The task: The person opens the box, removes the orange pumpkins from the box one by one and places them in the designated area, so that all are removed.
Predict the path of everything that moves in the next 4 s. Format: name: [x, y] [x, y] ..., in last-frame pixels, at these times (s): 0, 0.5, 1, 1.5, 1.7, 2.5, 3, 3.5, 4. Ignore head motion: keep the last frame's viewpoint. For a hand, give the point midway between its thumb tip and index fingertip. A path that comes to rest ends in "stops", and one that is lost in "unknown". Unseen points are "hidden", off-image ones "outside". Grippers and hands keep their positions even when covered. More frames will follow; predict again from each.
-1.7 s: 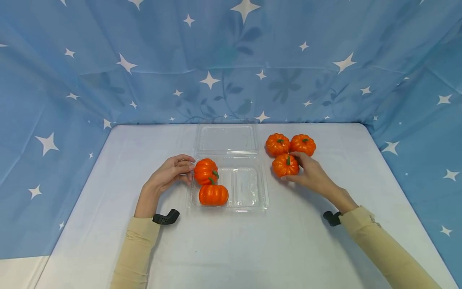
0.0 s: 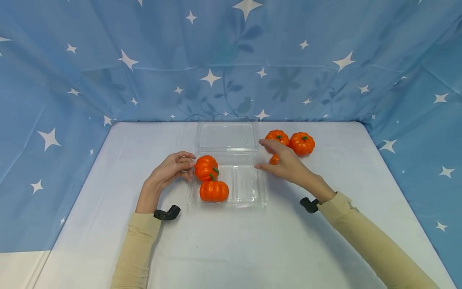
small orange pumpkin: [206, 169] [206, 169] [206, 169] [206, 168] [206, 169] [204, 166] [208, 158] [216, 159] [224, 160]
right hand: [262, 154] [240, 153] [221, 160] [212, 167] [210, 168] [208, 168] [212, 159] [214, 158] [225, 159]

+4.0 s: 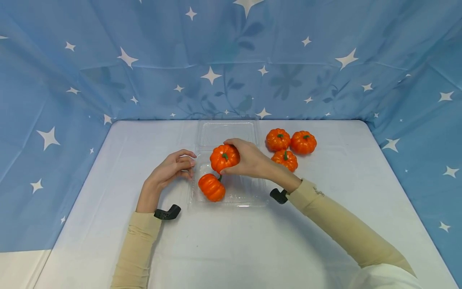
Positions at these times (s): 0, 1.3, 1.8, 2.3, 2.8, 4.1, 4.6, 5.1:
small orange pumpkin: [224, 159] [262, 163] [289, 160] [310, 160] [314, 163] [311, 164] stops
right hand: [226, 158] [265, 162] [294, 158] [316, 158] [320, 161] [315, 156] [302, 152] [279, 153]

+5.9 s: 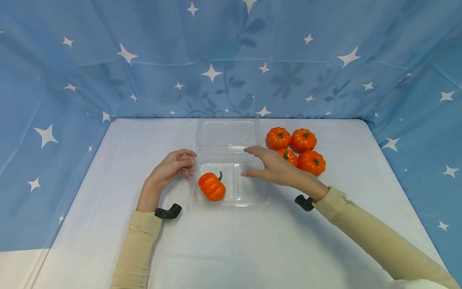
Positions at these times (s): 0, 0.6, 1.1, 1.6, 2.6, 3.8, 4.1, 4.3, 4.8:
small orange pumpkin: [212, 186] [212, 186] [211, 187] [208, 188] [215, 175] [249, 169] [260, 170] [270, 173] [290, 181]
right hand: [247, 162] [229, 177] [222, 184] [213, 188] [218, 176] [254, 170] [266, 172] [276, 175] [294, 183]

